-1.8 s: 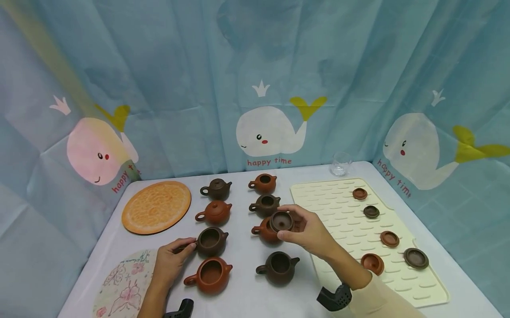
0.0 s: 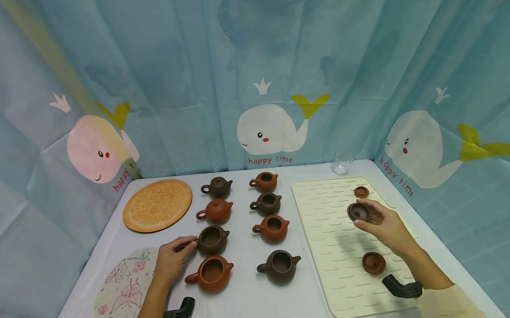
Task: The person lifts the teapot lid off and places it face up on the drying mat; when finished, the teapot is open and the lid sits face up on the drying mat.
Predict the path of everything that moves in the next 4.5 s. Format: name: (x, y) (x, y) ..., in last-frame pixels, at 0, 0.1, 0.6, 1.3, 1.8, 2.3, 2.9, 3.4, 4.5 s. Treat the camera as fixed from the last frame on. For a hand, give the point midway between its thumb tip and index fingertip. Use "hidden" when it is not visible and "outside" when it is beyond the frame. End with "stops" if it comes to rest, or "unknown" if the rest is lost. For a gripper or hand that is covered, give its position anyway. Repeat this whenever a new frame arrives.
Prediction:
dark brown teapot lid: (359, 212) (360, 214) (359, 222) (358, 228) stops
left hand: (190, 241) (190, 241) (190, 241) (190, 241) (190, 241) (190, 241) (190, 241) (185, 238) (182, 214)
right hand: (354, 213) (355, 215) (353, 223) (351, 230) (347, 231) (348, 230) (356, 226) (356, 218) (335, 199)

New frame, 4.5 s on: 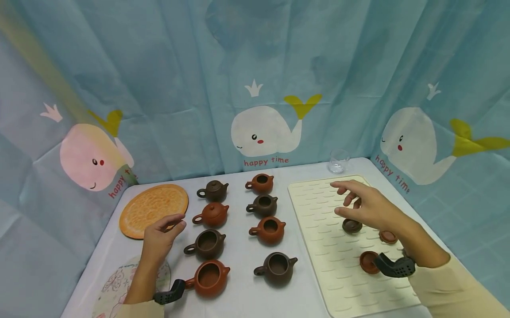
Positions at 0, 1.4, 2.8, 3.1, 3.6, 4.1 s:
left hand: (177, 219) (184, 212) (194, 216) stops
right hand: (329, 199) (267, 190) (218, 199) (212, 202) (203, 207) (203, 208)

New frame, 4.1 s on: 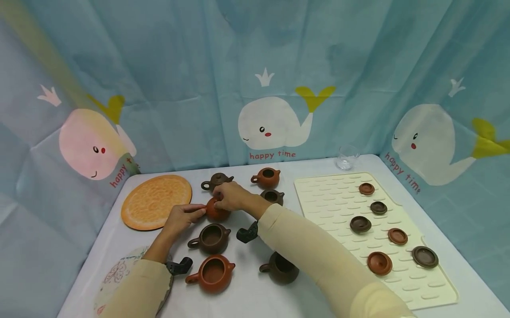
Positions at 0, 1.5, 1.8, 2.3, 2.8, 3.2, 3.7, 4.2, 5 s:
red clay teapot lid: (216, 203) (219, 196) (220, 195) (229, 187) (235, 186) (241, 184) (249, 185) (259, 187) (279, 187)
right hand: (207, 203) (214, 195) (218, 195) (227, 183) (231, 182) (236, 187) (240, 188) (248, 186) (269, 187)

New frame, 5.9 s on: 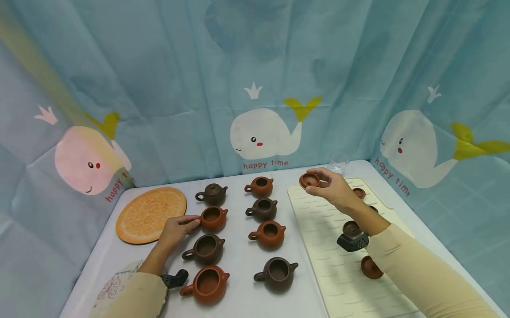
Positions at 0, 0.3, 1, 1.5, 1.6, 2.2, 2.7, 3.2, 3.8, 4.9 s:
red clay teapot lid: (309, 181) (321, 182) (338, 193) (340, 203) (340, 205) (340, 211) (341, 213) (342, 214) (342, 213) (342, 207)
right hand: (302, 182) (315, 183) (332, 194) (334, 203) (334, 205) (332, 212) (333, 207) (335, 206) (332, 213) (333, 206)

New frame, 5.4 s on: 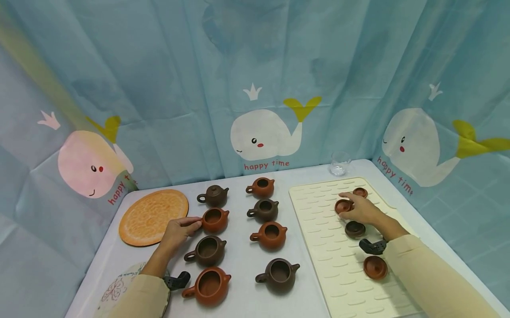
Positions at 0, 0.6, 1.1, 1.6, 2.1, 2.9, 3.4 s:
left hand: (195, 222) (195, 222) (195, 222) (192, 219) (187, 209) (189, 192) (191, 188)
right hand: (336, 206) (339, 201) (339, 197) (332, 186) (317, 179) (278, 168) (252, 163)

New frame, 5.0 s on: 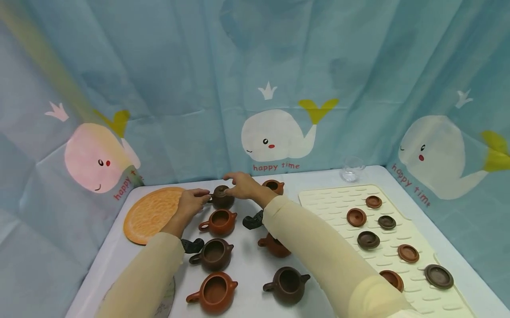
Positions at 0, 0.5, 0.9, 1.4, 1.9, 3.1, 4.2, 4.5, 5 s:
dark brown teapot lid: (222, 191) (222, 191) (221, 190) (221, 190) (223, 188) (231, 185) (248, 177) (257, 175) (279, 176)
right hand: (217, 186) (215, 190) (213, 192) (215, 190) (221, 191) (220, 186) (237, 178) (247, 177) (270, 178)

